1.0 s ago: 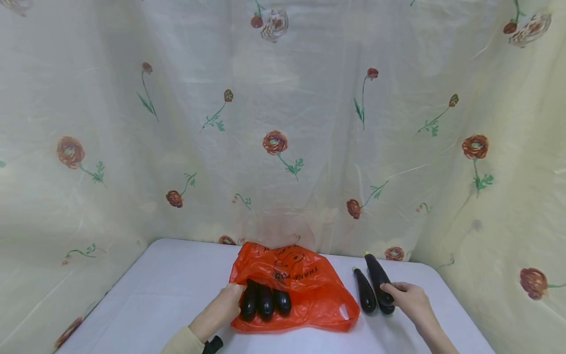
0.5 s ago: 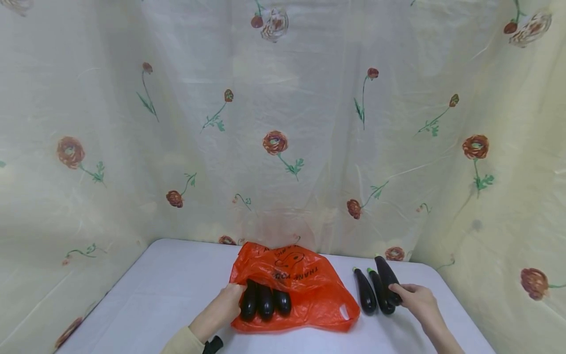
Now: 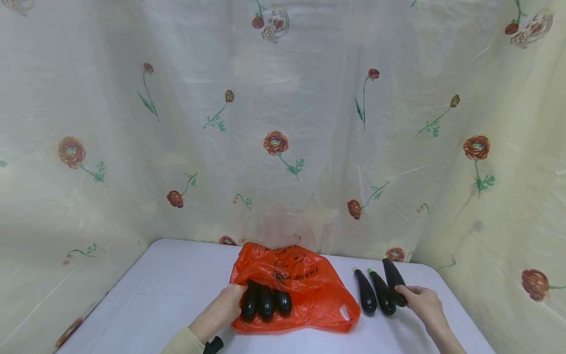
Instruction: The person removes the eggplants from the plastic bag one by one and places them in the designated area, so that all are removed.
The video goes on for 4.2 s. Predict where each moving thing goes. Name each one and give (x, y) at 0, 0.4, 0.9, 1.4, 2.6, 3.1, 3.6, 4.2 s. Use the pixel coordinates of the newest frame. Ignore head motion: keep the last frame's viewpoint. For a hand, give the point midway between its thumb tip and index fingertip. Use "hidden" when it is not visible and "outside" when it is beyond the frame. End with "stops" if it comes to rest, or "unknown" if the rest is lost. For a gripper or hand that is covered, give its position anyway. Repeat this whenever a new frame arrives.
dark purple eggplant: (395, 281) (400, 286) (403, 289) (402, 293) stops
right hand: (399, 279) (404, 282) (406, 286) (406, 290) (405, 290) (405, 289) (408, 287) (408, 281)

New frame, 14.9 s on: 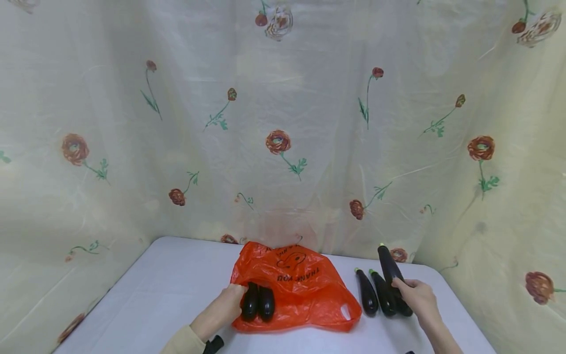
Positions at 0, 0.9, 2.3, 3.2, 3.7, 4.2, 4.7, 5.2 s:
dark purple eggplant: (391, 269) (414, 281) (420, 296) stops
right hand: (396, 274) (418, 284) (425, 298) (427, 284) (411, 273) (375, 269) (342, 271) (314, 277)

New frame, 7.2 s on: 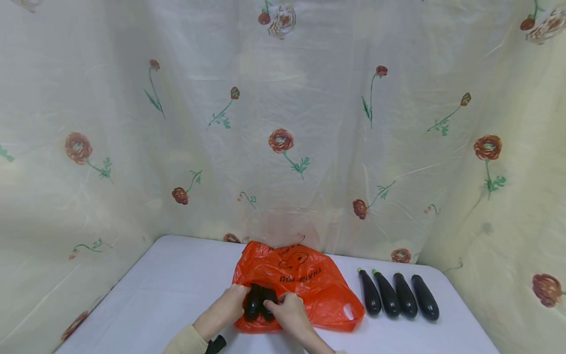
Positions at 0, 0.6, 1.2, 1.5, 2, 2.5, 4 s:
dark purple eggplant: (269, 303) (270, 302) (272, 301) (272, 302) (272, 303) (276, 304) (283, 311)
right hand: (277, 297) (277, 297) (279, 298) (279, 299) (279, 300) (284, 302) (293, 311)

